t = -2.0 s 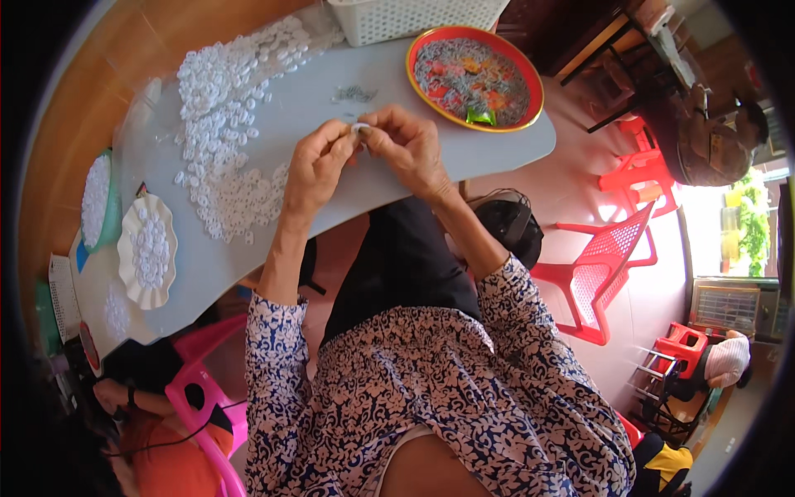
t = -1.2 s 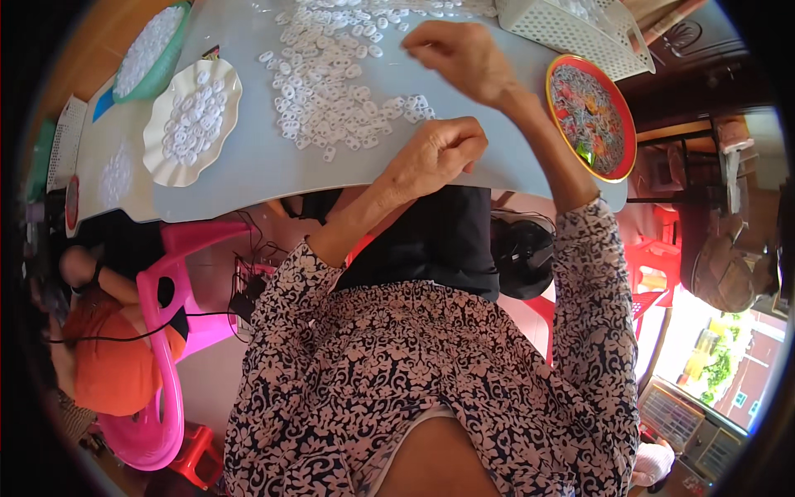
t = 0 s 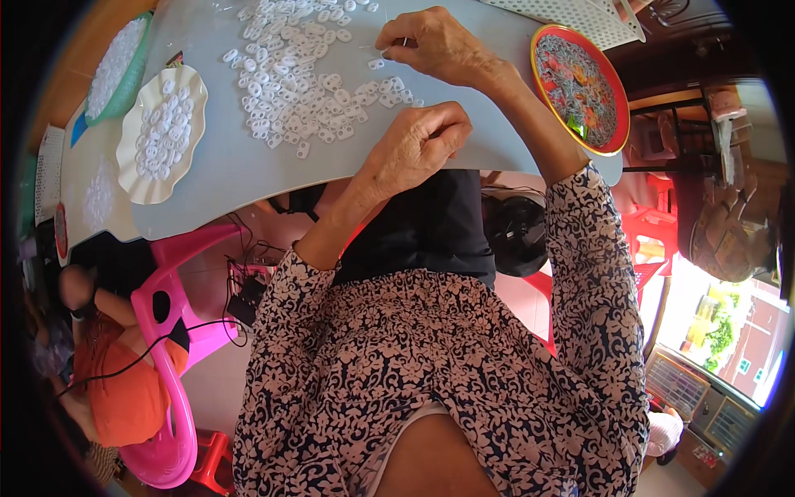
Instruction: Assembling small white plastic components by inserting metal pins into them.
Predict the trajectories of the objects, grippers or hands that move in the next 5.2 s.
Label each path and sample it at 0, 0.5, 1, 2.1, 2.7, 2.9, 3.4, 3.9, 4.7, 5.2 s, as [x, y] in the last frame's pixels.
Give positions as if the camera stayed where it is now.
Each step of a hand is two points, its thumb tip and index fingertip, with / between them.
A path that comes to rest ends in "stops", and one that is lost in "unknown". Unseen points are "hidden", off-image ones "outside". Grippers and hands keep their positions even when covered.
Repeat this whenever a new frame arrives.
flat white plastic piece with holes: [376, 63] [376, 63] [379, 61] hidden [445, 80] [443, 86] [443, 92] [447, 96] [441, 96] [440, 94]
left hand: [463, 129]/[459, 136] [467, 131]/[463, 138] [466, 130]/[462, 137] [462, 118]/[456, 130] [442, 85]/[439, 88] [438, 86]/[437, 91] [440, 94]/[436, 100] [442, 100]/[439, 106] [436, 93]/[438, 101] [437, 96]/[435, 100]
right hand: [391, 48]/[383, 43] [394, 36]/[390, 34] [386, 57]/[380, 53] [401, 52]/[397, 44] [455, 84]/[446, 85] [451, 87]/[443, 87] [459, 60]/[457, 61] [449, 39]/[449, 36] [454, 84]/[445, 85] [456, 83]/[448, 71]

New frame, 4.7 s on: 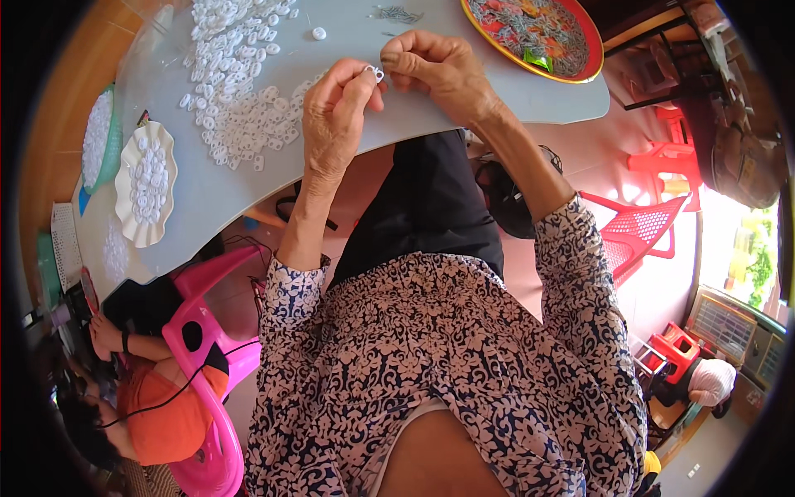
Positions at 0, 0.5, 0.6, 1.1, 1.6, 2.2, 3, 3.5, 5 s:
flat white plastic piece with holes: [374, 73] [374, 72] [374, 71] [378, 74] [383, 77] [383, 79] [388, 78] [388, 77] [391, 58]
white oval plastic cap: [318, 34] [318, 34] [318, 34] [318, 34] [318, 34] [318, 34] [318, 34] [318, 34] [347, 39]
left hand: [368, 72]/[377, 80] [372, 75]/[375, 79] [372, 74]/[374, 78] [374, 75]/[376, 84] [378, 76]/[381, 87] [379, 76]/[382, 89] [387, 81]/[386, 88] [387, 80]/[386, 85] [337, 42]/[341, 40]
right hand: [387, 57]/[381, 61] [388, 56]/[379, 47] [389, 54]/[381, 44] [390, 59]/[382, 46] [389, 63]/[380, 64] [390, 65]/[387, 48] [393, 66]/[389, 72] [394, 64]/[388, 74] [394, 59]/[388, 61]

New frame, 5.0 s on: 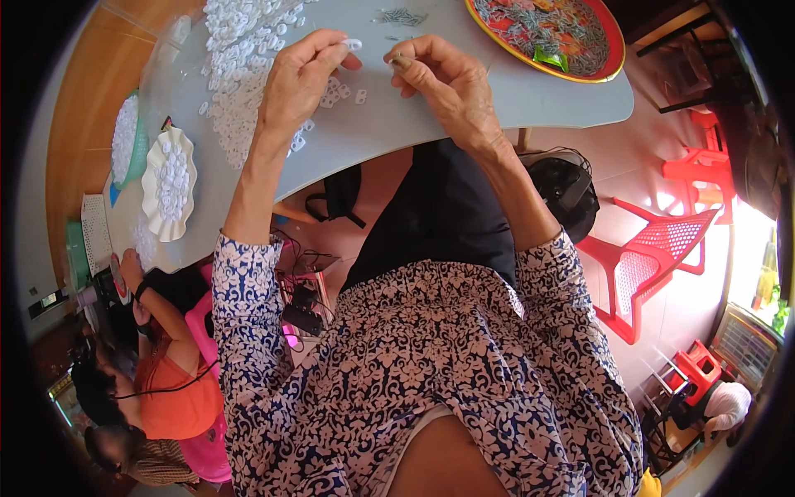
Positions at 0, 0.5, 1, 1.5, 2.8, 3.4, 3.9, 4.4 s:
flat white plastic piece with holes: [395, 62] [390, 56] [380, 56] [381, 57] hidden [388, 58] stops
white oval plastic cap: [352, 45] [376, 43] [383, 40] [386, 42] [386, 45] [391, 49] stops
thin metal pin: hidden [393, 46] [400, 48] [407, 46] hidden [409, 46] stops
left hand: [343, 48]/[350, 45] [377, 48]/[383, 39] [371, 37]/[378, 31] [370, 37]/[376, 30] [370, 37]/[381, 32] [378, 46]/[383, 37] [375, 36]/[381, 49] [384, 44]/[386, 58]
right hand: [397, 63]/[393, 65] [399, 56]/[395, 52] [398, 60]/[400, 41] [395, 60]/[401, 38] unknown

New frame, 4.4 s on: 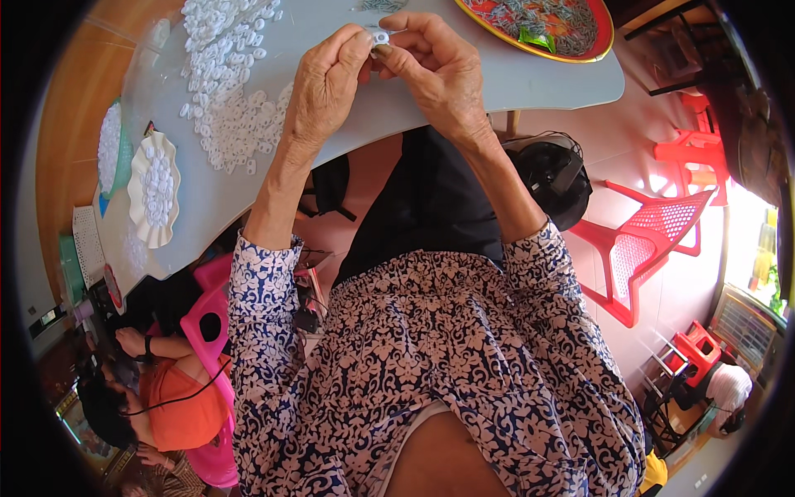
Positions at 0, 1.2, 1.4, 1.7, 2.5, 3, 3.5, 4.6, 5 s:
flat white plastic piece with holes: [376, 45] [374, 60] [376, 58] [379, 57] [386, 64] [382, 53] [386, 44] [386, 64] hidden
white oval plastic cap: [379, 37] [373, 51] [376, 50] [379, 53] [386, 62] [382, 51] [386, 43] [386, 64] hidden
left hand: [367, 32]/[369, 47] [359, 42]/[366, 63] [364, 43]/[369, 66] [366, 45]/[369, 66] [371, 52]/[379, 72] [366, 43]/[371, 64] [371, 44]/[380, 62] [375, 59]/[375, 78] [360, 50]/[368, 68]
right hand: [385, 49]/[386, 26] [367, 72]/[373, 45] [367, 70]/[374, 47] [371, 69]/[379, 51] [376, 71]/[388, 59] [392, 51]/[383, 45] [392, 48]/[383, 46] [390, 66]/[391, 58] outside

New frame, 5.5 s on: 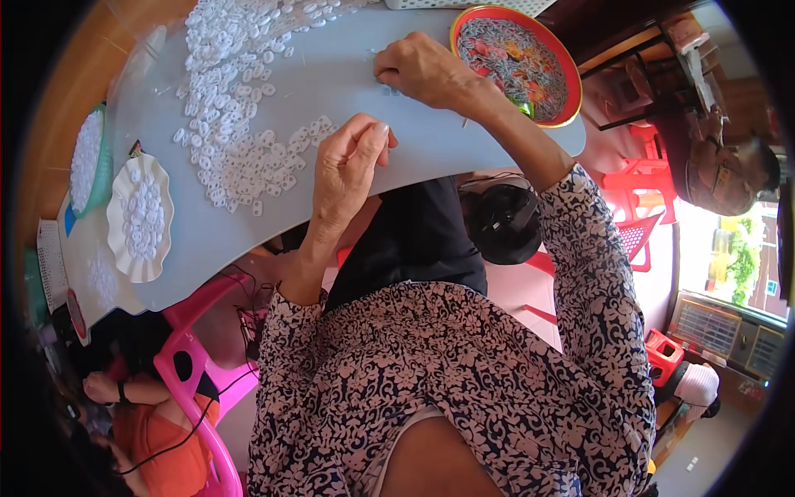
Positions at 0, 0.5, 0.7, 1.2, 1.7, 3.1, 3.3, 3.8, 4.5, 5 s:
flat white plastic piece with holes: hidden hidden hidden hidden hidden [356, 75] [354, 87] [351, 102] [359, 112] [359, 110]
left hand: [383, 123]/[387, 143] [401, 134]/[398, 145] [406, 151]/[403, 151] [412, 156]/[410, 156] [408, 156]/[405, 156] [325, 102]/[337, 104] [341, 100]/[344, 102] [348, 109]/[350, 109] [346, 108]/[367, 126] [360, 113]/[370, 116]
right hand: [383, 74]/[383, 69] [385, 65]/[385, 61] [335, 87]/[333, 87] [297, 107]/[290, 107] [334, 103]/[330, 102] [365, 80]/[366, 77] [365, 93]/[360, 96] [361, 106]/[357, 112] [373, 107]/[364, 106] [373, 107]/[369, 107]

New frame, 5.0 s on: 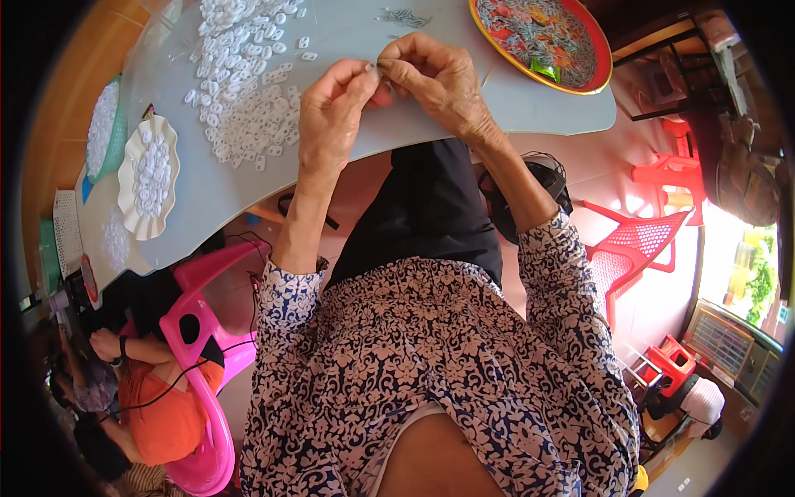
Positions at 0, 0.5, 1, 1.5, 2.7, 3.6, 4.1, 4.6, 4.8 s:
flat white plastic piece with holes: [371, 68] [371, 76] [375, 78] [375, 77] [376, 77] [377, 77] [378, 78] stops
right hand: [385, 64]/[382, 66] [410, 26]/[407, 21] [416, 23]/[419, 19] [414, 32]/[414, 26] [393, 61]/[386, 66] [386, 62]/[387, 53] [386, 62]/[391, 52] [392, 67]/[393, 49] [394, 66]/[391, 54]

